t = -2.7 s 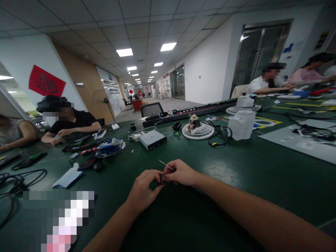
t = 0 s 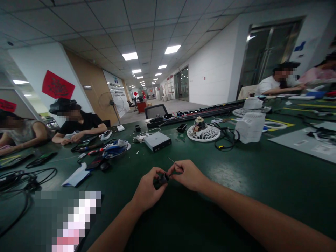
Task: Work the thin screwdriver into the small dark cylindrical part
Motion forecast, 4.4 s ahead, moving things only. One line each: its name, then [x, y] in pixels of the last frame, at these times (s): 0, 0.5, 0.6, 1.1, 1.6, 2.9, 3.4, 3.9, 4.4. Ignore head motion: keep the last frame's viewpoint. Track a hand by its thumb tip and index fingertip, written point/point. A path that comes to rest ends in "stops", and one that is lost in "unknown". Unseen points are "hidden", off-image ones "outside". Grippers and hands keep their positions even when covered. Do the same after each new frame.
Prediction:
small dark cylindrical part: [160, 181] [161, 182] [161, 183] [162, 183] [163, 182] [158, 178] [160, 180] [157, 178] [154, 175]
thin screwdriver: [177, 165] [174, 166] [174, 165] [172, 166] [172, 167] [174, 172] [175, 176] [174, 165] [177, 165]
small metal ring: hidden [167, 180] [167, 180] [167, 181] hidden [163, 177] [166, 178] [173, 164] [170, 166]
left hand: [165, 185]/[165, 175] [165, 185]/[164, 183] [165, 186]/[164, 184] [165, 186]/[164, 184] [162, 187]/[164, 186] [159, 183]/[159, 180] [159, 184]/[161, 181] [159, 179]/[159, 174] [155, 180]/[156, 168]
right hand: [171, 178]/[175, 178] [171, 178]/[181, 175] [171, 179]/[180, 175] [169, 182]/[179, 176] [169, 185]/[177, 178] [175, 174]/[170, 175] [175, 176]/[173, 177] [176, 165]/[171, 161] [179, 166]/[178, 167]

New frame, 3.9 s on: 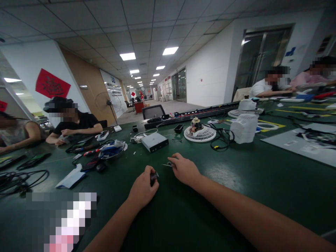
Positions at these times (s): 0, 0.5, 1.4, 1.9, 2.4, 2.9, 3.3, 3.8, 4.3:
thin screwdriver: [171, 165] [174, 165] [171, 163] [172, 166] [170, 168] [171, 167] [170, 171] stops
small metal ring: [170, 165] [167, 167] [161, 171] [161, 172] [160, 173] [160, 174] stops
left hand: [155, 180]/[156, 174] [152, 180]/[153, 169] [157, 179]/[160, 169] [162, 184]/[163, 170] [162, 184]/[165, 175] [158, 179]/[157, 173] stops
right hand: [173, 165]/[168, 161] [175, 166]/[174, 168] [166, 172]/[162, 172] [167, 173]/[164, 173] [164, 179]/[165, 177] [170, 170]/[165, 167] [171, 173]/[165, 172] [171, 175]/[165, 175] [172, 175]/[172, 175]

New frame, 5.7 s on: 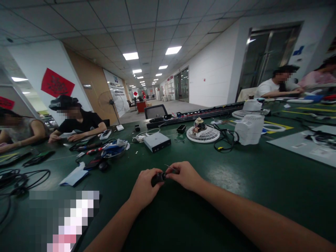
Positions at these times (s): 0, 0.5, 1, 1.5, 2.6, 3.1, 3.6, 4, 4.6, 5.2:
thin screwdriver: [173, 169] [172, 174] [170, 172] [173, 174] [176, 178] [171, 175] [173, 169] [167, 170] [174, 169] [171, 171]
small metal ring: [164, 176] [165, 180] [164, 177] [163, 177] [169, 178] [168, 178] [167, 178] [164, 176] [158, 169] [160, 173]
left hand: [161, 182]/[163, 175] [163, 185]/[165, 176] [161, 183]/[163, 176] [160, 182]/[161, 174] [161, 183]/[165, 176] [156, 178]/[158, 172] [164, 185]/[166, 176] [161, 180]/[162, 176] [157, 175]/[152, 169] [158, 176]/[155, 171]
right hand: [168, 177]/[166, 175] [166, 178]/[170, 180] [169, 176]/[168, 175] [173, 176]/[167, 176] [176, 177]/[175, 179] [168, 180]/[166, 178] [170, 176]/[169, 175] [168, 173]/[167, 169] [175, 171]/[170, 169] [173, 171]/[166, 171]

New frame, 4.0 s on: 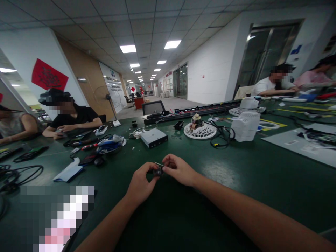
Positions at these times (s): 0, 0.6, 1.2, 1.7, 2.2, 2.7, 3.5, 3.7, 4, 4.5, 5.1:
small dark cylindrical part: [157, 172] [150, 169] [153, 169] [155, 174] [154, 174] [154, 174] [155, 177] [157, 176] [158, 177] [155, 178] [157, 176]
thin screwdriver: [164, 166] [170, 165] [167, 167] [170, 171] [175, 161] [171, 166] [170, 165] [172, 163] [172, 161] [169, 170] [168, 168]
small metal ring: [160, 172] [154, 165] [156, 168] [160, 174] [169, 171] [167, 172] [161, 174] stops
left hand: [157, 176]/[158, 172] [154, 171]/[149, 164] [154, 172]/[152, 167] [156, 178]/[157, 172] [154, 177]/[156, 171] [156, 177]/[156, 169] [160, 180]/[158, 170] [160, 181]/[158, 175] [161, 180]/[159, 176] [161, 181]/[158, 173] [161, 180]/[159, 171]
right hand: [165, 169]/[163, 165] [172, 167]/[167, 165] [169, 167]/[162, 167] [171, 172]/[166, 173] [172, 170]/[173, 167] [167, 171]/[167, 168] [164, 174]/[162, 172] [163, 178]/[163, 172] [163, 179]/[162, 173] [164, 177]/[162, 175] [166, 173]/[165, 172]

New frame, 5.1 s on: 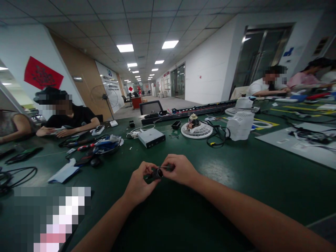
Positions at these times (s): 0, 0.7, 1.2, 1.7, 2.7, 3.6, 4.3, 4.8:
small dark cylindrical part: [154, 175] [153, 179] [148, 172] [151, 175] [153, 176] [149, 172] [155, 181] [153, 178]
small metal ring: [160, 173] [159, 177] [153, 171] [157, 174] [159, 175] hidden [161, 180] [159, 175]
left hand: [158, 179]/[156, 170] [159, 181]/[154, 178] [150, 175]/[149, 168] [154, 178]/[156, 170] [154, 180]/[158, 169] [151, 175]/[153, 166] [157, 182]/[158, 180] [157, 180]/[155, 179]
right hand: [163, 172]/[162, 171] [161, 176]/[161, 175] [168, 168]/[164, 169] [168, 174]/[164, 174] [166, 174]/[165, 175] [165, 174]/[162, 172] [161, 179]/[162, 174] [160, 179]/[160, 173]

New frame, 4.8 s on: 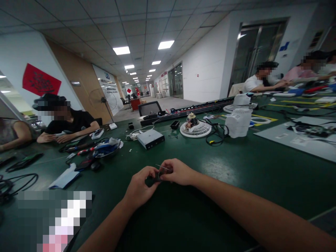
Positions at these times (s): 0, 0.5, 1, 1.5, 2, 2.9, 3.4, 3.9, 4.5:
small dark cylindrical part: [153, 180] [154, 171] [150, 173] [153, 176] [151, 177] [151, 175] [153, 177] [153, 180] [157, 183]
left hand: [157, 182]/[155, 181] [154, 176]/[152, 175] [153, 177]/[151, 175] [154, 179]/[152, 177] [155, 180]/[152, 176] [154, 178]/[153, 174] [156, 179]/[151, 177] [157, 181]/[153, 181] [159, 185]/[156, 185]
right hand: [160, 180]/[160, 174] [162, 172]/[161, 167] [167, 170]/[161, 170] [168, 173]/[163, 173] [168, 173]/[163, 173] [163, 172]/[161, 170] [160, 172]/[159, 171] [159, 178]/[160, 174] [162, 181]/[162, 177]

